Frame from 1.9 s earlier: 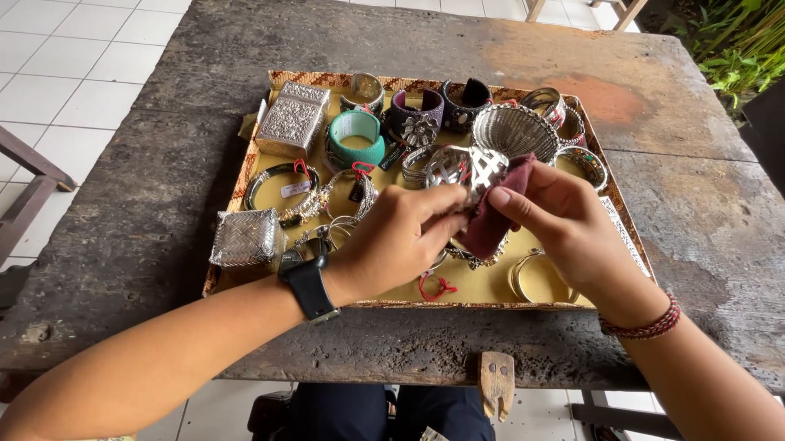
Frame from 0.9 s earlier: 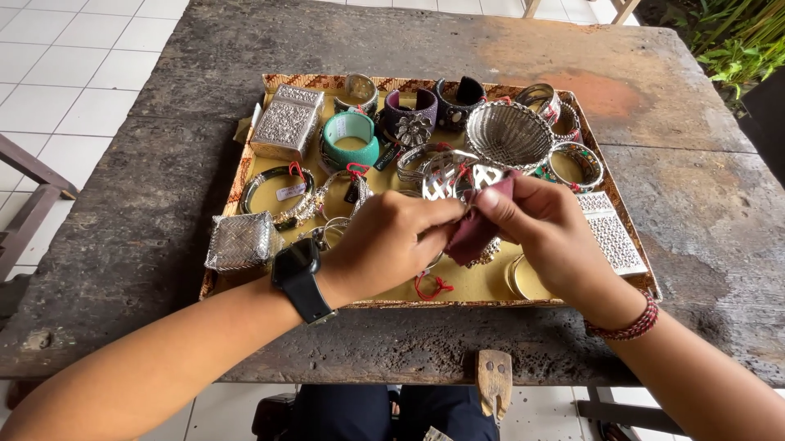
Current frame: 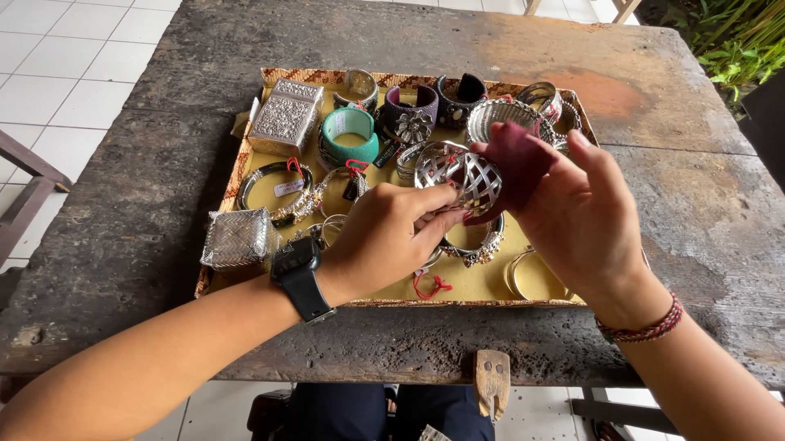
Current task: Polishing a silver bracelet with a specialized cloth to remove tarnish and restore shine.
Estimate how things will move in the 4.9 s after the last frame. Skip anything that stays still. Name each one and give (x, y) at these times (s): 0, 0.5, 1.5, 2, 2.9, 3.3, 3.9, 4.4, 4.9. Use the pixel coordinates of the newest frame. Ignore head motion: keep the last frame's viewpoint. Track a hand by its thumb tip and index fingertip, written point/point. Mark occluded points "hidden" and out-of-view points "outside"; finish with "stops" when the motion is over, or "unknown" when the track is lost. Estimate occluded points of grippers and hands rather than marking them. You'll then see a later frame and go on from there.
silver lattice cuff bracelet: (459, 179) (452, 175) (476, 191) (473, 179) (474, 183) (463, 175) (469, 182) (471, 184) (476, 190)
maroon polishing cloth: (513, 168) (490, 183) (523, 202) (510, 159) (502, 154) (490, 180) (495, 196) (492, 189) (489, 179)
left hand: (463, 218)/(460, 208) (461, 216)/(460, 201) (467, 237)/(473, 233) (461, 215)/(444, 225) (463, 219)/(451, 226) (460, 218)/(454, 221) (468, 231)/(454, 235) (468, 227)/(462, 222) (470, 231)/(459, 229)
right hand: (576, 138)/(489, 133) (507, 187)/(483, 160) (520, 167)/(513, 188) (520, 176)/(502, 169) (533, 159)/(503, 161) (502, 197)/(498, 150) (498, 208)/(492, 194) (503, 203)/(487, 178) (516, 186)/(501, 183)

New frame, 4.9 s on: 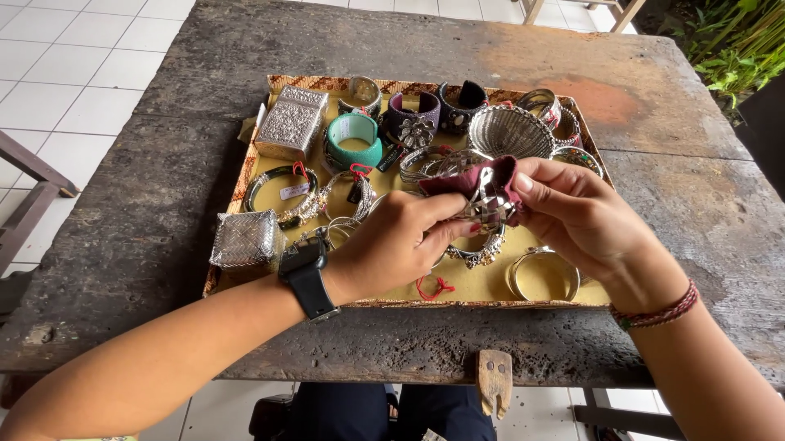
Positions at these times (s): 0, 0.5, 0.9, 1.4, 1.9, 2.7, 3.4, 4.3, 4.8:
silver lattice cuff bracelet: (478, 192) (478, 202) (481, 207) (477, 212) (464, 200) (460, 201) (457, 198) (463, 199) (464, 193)
maroon polishing cloth: (491, 183) (505, 211) (497, 175) (489, 185) (489, 222) (481, 224) (490, 211) (499, 212) (494, 216)
left hand: (473, 232)/(462, 230) (469, 241)/(484, 231) (469, 239)/(479, 235) (474, 240)/(447, 249) (450, 241)/(467, 248) (448, 245)/(433, 260) (453, 238)/(449, 253) (463, 242)/(466, 248) (449, 239)/(457, 250)
right hand: (517, 189)/(503, 186) (507, 190)/(507, 205) (548, 149)/(515, 179) (525, 177)/(497, 215) (485, 229)/(483, 210) (478, 237)/(475, 209) (490, 227)/(489, 201) (514, 206)/(506, 208) (495, 217)/(508, 210)

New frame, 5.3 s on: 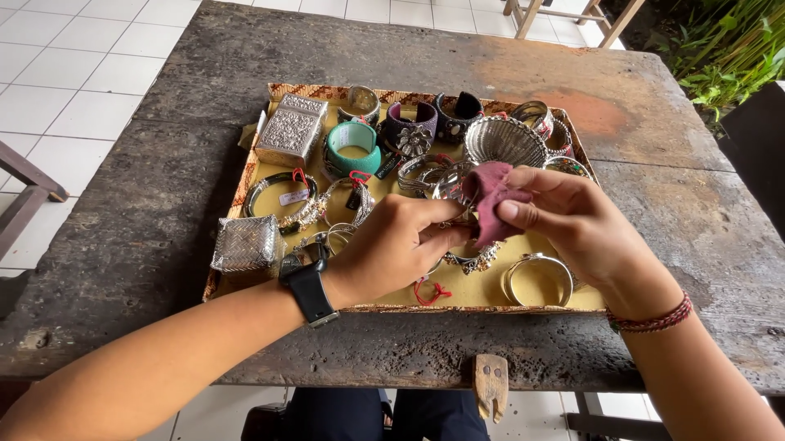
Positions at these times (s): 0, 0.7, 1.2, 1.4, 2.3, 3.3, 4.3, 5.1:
silver lattice cuff bracelet: (459, 196) (464, 177) (457, 165) (458, 169) (462, 177) (453, 178) (458, 189) (456, 173)
maroon polishing cloth: (494, 201) (519, 171) (505, 186) (503, 187) (480, 205) (483, 199) (506, 179) (520, 188)
left hand: (467, 237)/(472, 231) (463, 216)/(467, 215) (459, 199)/(470, 190) (455, 205)/(458, 209) (442, 225)/(430, 249) (462, 230)/(454, 241) (469, 237)/(467, 240) (462, 209)/(422, 234)
right hand: (503, 212)/(490, 205) (530, 165)/(522, 172) (515, 189)/(493, 179) (510, 188)/(488, 172) (482, 211)/(489, 211) (488, 216)/(487, 185) (513, 185)/(514, 202) (550, 169)/(516, 166)

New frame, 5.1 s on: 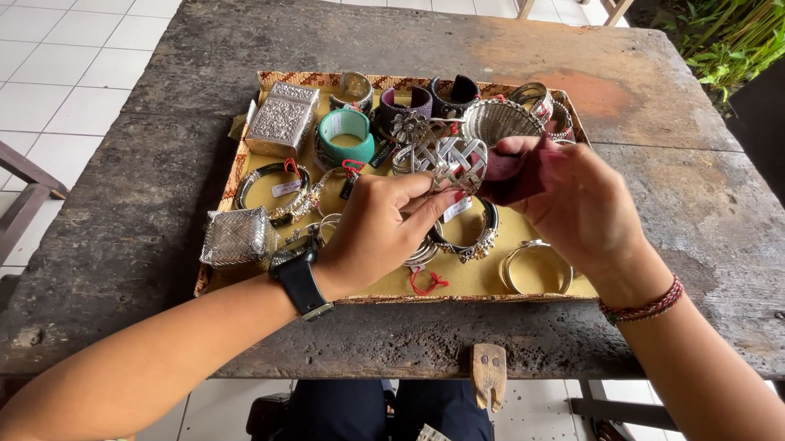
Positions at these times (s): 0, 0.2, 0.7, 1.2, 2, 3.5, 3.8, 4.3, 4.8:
silver lattice cuff bracelet: (449, 159) (447, 158) (450, 161) (450, 162) (452, 167) (459, 182) (456, 182) (462, 192) (459, 184)
maroon polishing cloth: (516, 174) (516, 185) (515, 191) (523, 198) (495, 194) (490, 205) (490, 197) (501, 192) (507, 158)
left hand: (456, 197)/(415, 224) (453, 196)/(445, 211) (458, 200)/(421, 227) (457, 202)/(426, 225) (463, 210)/(426, 236) (464, 233)/(466, 233) (466, 232)/(439, 245) (470, 238)/(437, 249) (463, 224)/(427, 242)
right hand: (547, 153)/(512, 151) (563, 146)/(501, 142) (511, 169)/(501, 134) (530, 140)/(535, 208) (531, 172)/(515, 169) (494, 204)/(490, 189) (494, 199)/(489, 202) (493, 198)/(516, 210) (532, 164)/(499, 129)

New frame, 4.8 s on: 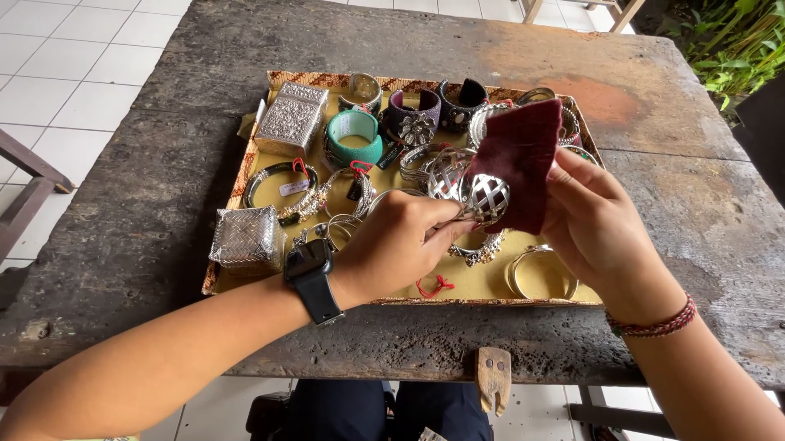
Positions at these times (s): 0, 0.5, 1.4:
maroon polishing cloth: (518, 163) (512, 191) (508, 199)
left hand: (472, 228)/(435, 244) (470, 224)/(450, 237) (470, 230)/(440, 243)
right hand: (543, 169)/(510, 134) (497, 206)/(497, 179) (499, 205)/(486, 207)

